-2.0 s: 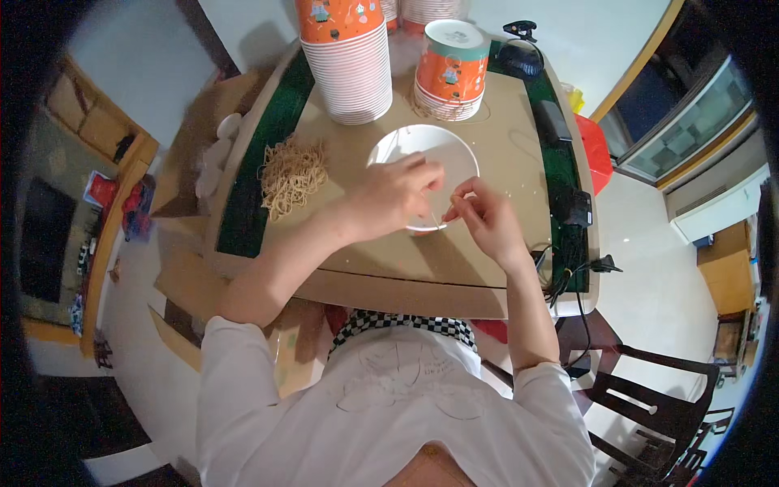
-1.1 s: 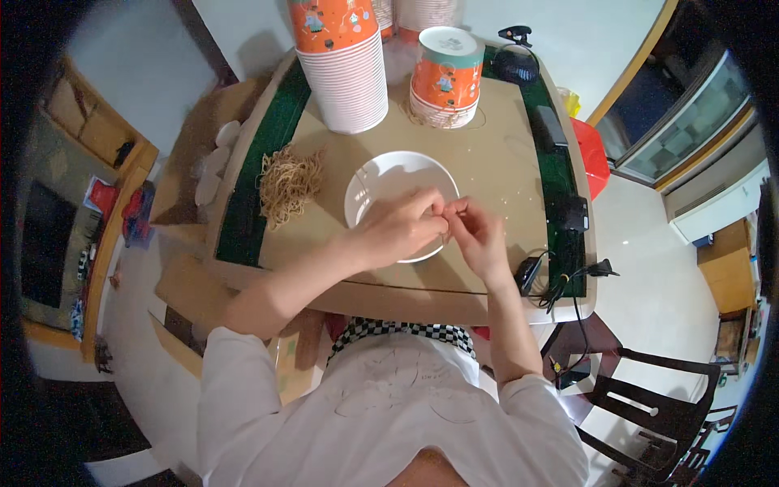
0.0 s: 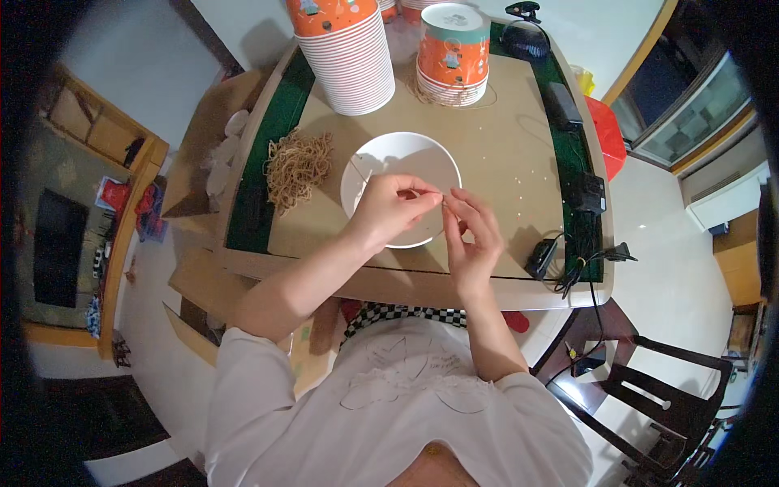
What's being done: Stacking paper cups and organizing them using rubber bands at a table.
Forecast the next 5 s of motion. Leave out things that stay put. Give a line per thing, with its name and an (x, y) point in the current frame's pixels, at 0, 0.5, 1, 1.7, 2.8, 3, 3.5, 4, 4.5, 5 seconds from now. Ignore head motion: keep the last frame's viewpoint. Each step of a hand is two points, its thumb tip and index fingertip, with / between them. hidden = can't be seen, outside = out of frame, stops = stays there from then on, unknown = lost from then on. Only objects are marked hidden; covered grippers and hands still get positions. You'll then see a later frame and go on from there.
orange and white paper cup: (402, 187) (399, 187) (398, 186) (401, 187) (398, 200) (397, 210) (398, 203) (384, 226) (405, 215) (430, 221)
piece of tan twine: (443, 198) (437, 198) (436, 197) (438, 195) (433, 186) (443, 186) (450, 196) (444, 182) (410, 165) hidden
left hand: (437, 198)/(438, 198) (428, 200)/(433, 193) (429, 195)/(431, 189) (434, 196)/(436, 188) (428, 180)/(425, 180) (435, 188)/(431, 181) (441, 198)/(439, 198) (427, 183)/(429, 182) (366, 171)/(366, 159) (394, 202)/(399, 199)
right hand: (447, 211)/(450, 198) (441, 204)/(440, 201) (437, 207)/(443, 200) (439, 205)/(443, 200) (435, 201)/(442, 188) (444, 196)/(446, 187) (458, 205)/(460, 200) (463, 215)/(467, 199) (466, 160)/(465, 159) (463, 210)/(455, 191)

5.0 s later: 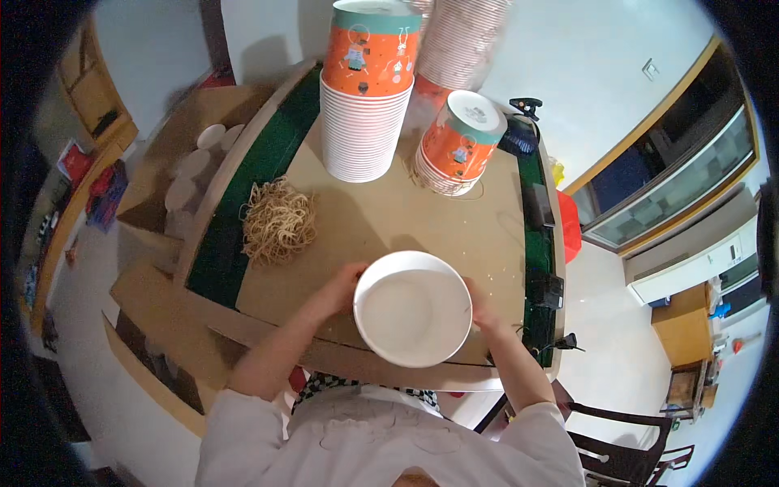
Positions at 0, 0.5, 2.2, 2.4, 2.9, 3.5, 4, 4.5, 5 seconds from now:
orange and white paper cup: (413, 309) (409, 331) (468, 131) stops
orange and white paper cup: (372, 47) (372, 47) (372, 47) (372, 47) (376, 47) (378, 12) (397, 225) (398, 278) (408, 284)
left hand: (373, 279)/(377, 275) (371, 279)/(379, 287) (368, 299)/(370, 298) (367, 297)/(370, 297) (366, 299)/(371, 296) (368, 303)/(371, 301) (320, 275)/(321, 258) (355, 270)/(342, 238) (321, 281)/(319, 268)
right hand: (444, 303)/(438, 282) (440, 310)/(431, 290) (412, 275)/(411, 264) (412, 273)/(411, 263) (372, 33)/outside outside (477, 231)/(473, 222) (534, 408)/(544, 404) outside

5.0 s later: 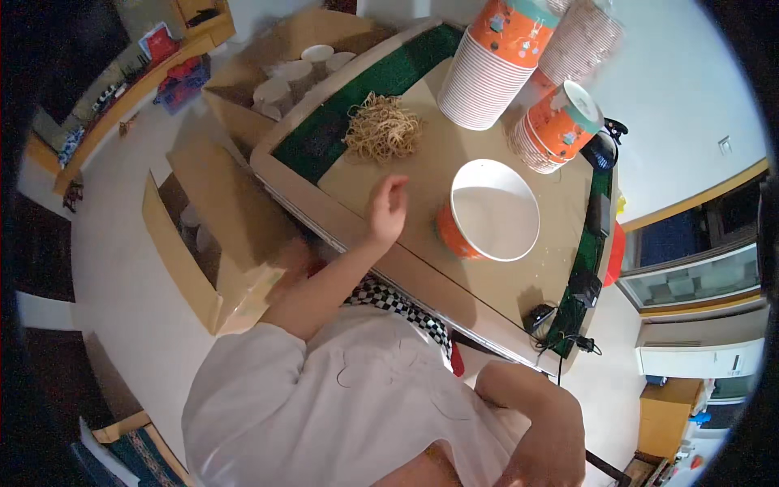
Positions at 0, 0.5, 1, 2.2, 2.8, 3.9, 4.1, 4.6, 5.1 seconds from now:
piece of tan twine: hidden hidden (387, 104) hidden (454, 286) (494, 268) (493, 259) (495, 255) (506, 251)
left hand: (403, 191)/(405, 179) (396, 112)/(392, 106) (393, 86)/(389, 87) (446, 213)/(463, 200) (448, 262)/(447, 260) (494, 259)/(500, 255) (493, 244)/(500, 243) (488, 249)/(499, 248) (500, 238)/(497, 237)
right hand: outside (511, 452)/(485, 453) (508, 428)/(486, 419) (494, 321)/(523, 298) (470, 299)/(475, 298) (491, 276)/(493, 276) (493, 267)/(495, 270) (492, 264)/(494, 267) (495, 271)/(499, 268)

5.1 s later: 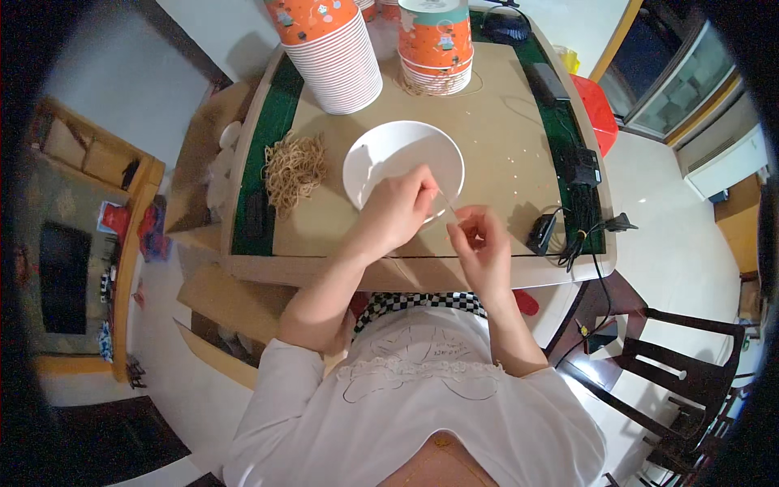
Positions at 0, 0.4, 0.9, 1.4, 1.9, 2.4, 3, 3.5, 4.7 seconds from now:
orange and white paper cup: (403, 172) (409, 180) (409, 187) (413, 163) (399, 180) (397, 177) (397, 173) (404, 172) (403, 179)
piece of tan twine: (447, 202) (445, 201) (446, 223) (428, 223) (439, 216) (430, 216) (445, 201) (463, 183) (451, 216)
left hand: (431, 194)/(428, 195) (439, 187)/(443, 189) (438, 182)/(437, 181) (435, 236)/(426, 224) (432, 227)/(426, 227) (429, 191)/(430, 197) (420, 212)/(436, 213) (451, 207)/(445, 199) (444, 193)/(449, 194)
right hand: (448, 229)/(452, 223) (410, 245)/(409, 236) (447, 201)/(448, 190) (436, 198)/(439, 193) (438, 205)/(437, 196) (445, 196)/(444, 187) (449, 189)/(446, 180) (461, 195)/(455, 184) (461, 203)/(458, 183)

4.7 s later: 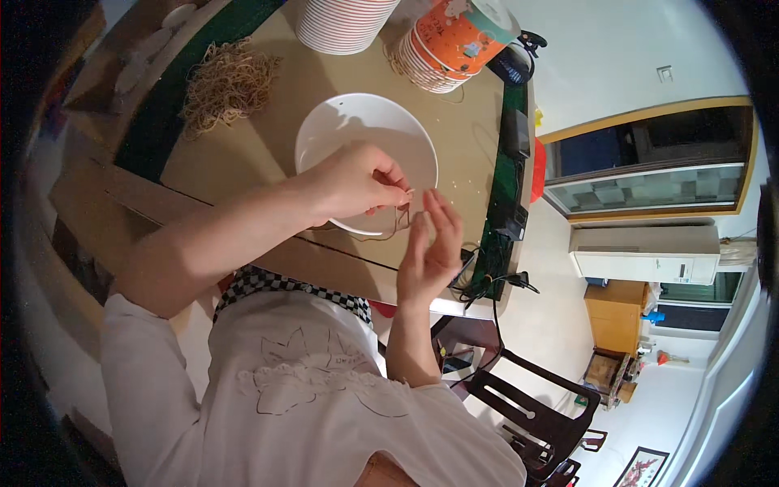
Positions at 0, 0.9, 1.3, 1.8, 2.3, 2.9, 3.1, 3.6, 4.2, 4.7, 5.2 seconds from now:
orange and white paper cup: (366, 162) (357, 162) (353, 163) (359, 168) (359, 171) (365, 175) (363, 175) (363, 171) (360, 161) (363, 150) (410, 162)
piece of tan twine: (397, 224) (402, 213) (405, 201) (406, 194) (410, 189) (416, 201) (411, 199) (422, 213) (437, 226) (406, 226) (390, 220)
left hand: (403, 199)/(402, 200) (403, 194)/(402, 192) (396, 190)/(391, 186) (396, 184)/(394, 178) (400, 188)/(393, 180) (409, 196)/(406, 184) (408, 187)/(398, 182) (399, 210)/(393, 195) (421, 214)/(411, 213) (457, 187)/(452, 208) (363, 245)/(358, 238)
right hand: (412, 215)/(422, 195) (407, 210)/(413, 209) (397, 209)/(410, 204) (404, 206)/(410, 202) (409, 208)/(411, 204) (414, 208)/(418, 205) (414, 209)/(418, 205) (429, 209)/(436, 204) (428, 223)/(433, 215) (421, 228)/(426, 210) (411, 225)/(414, 218)

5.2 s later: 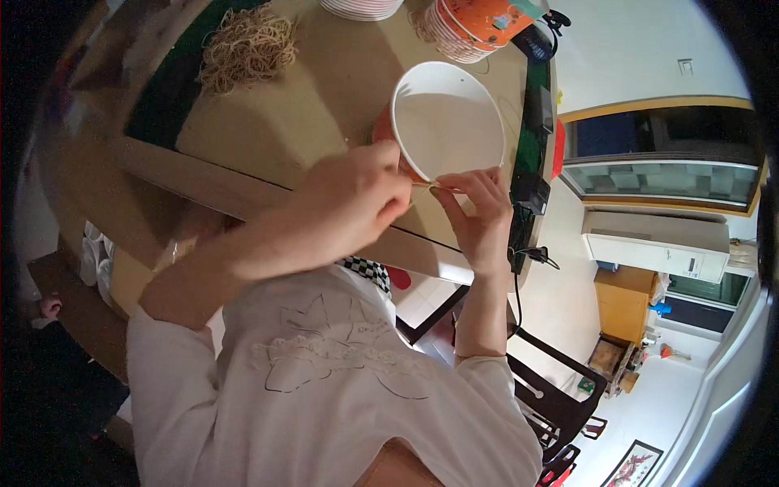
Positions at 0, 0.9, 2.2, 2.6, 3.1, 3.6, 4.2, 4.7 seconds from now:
orange and white paper cup: (443, 125) (441, 125) (401, 106) (414, 100) (401, 104) (402, 105) (384, 115) (392, 127)
piece of tan twine: (421, 184) (432, 181) (524, 198) (502, 197) (483, 136) (412, 142) (459, 158) (341, 115)
left hand: (393, 208)/(389, 200) (440, 219)/(452, 196) (342, 80)/(350, 86) (502, 208)/(510, 182) (469, 123)/(466, 117) (485, 161)/(511, 133) (448, 167)/(447, 146) (454, 185)/(450, 175)
right hand: (441, 191)/(445, 183) (389, 243)/(388, 224) (586, 250)/(561, 259) (527, 205)/(512, 206) (487, 163)/(494, 148) (496, 159)/(504, 154) (473, 170)/(481, 165) (477, 221)/(484, 217)

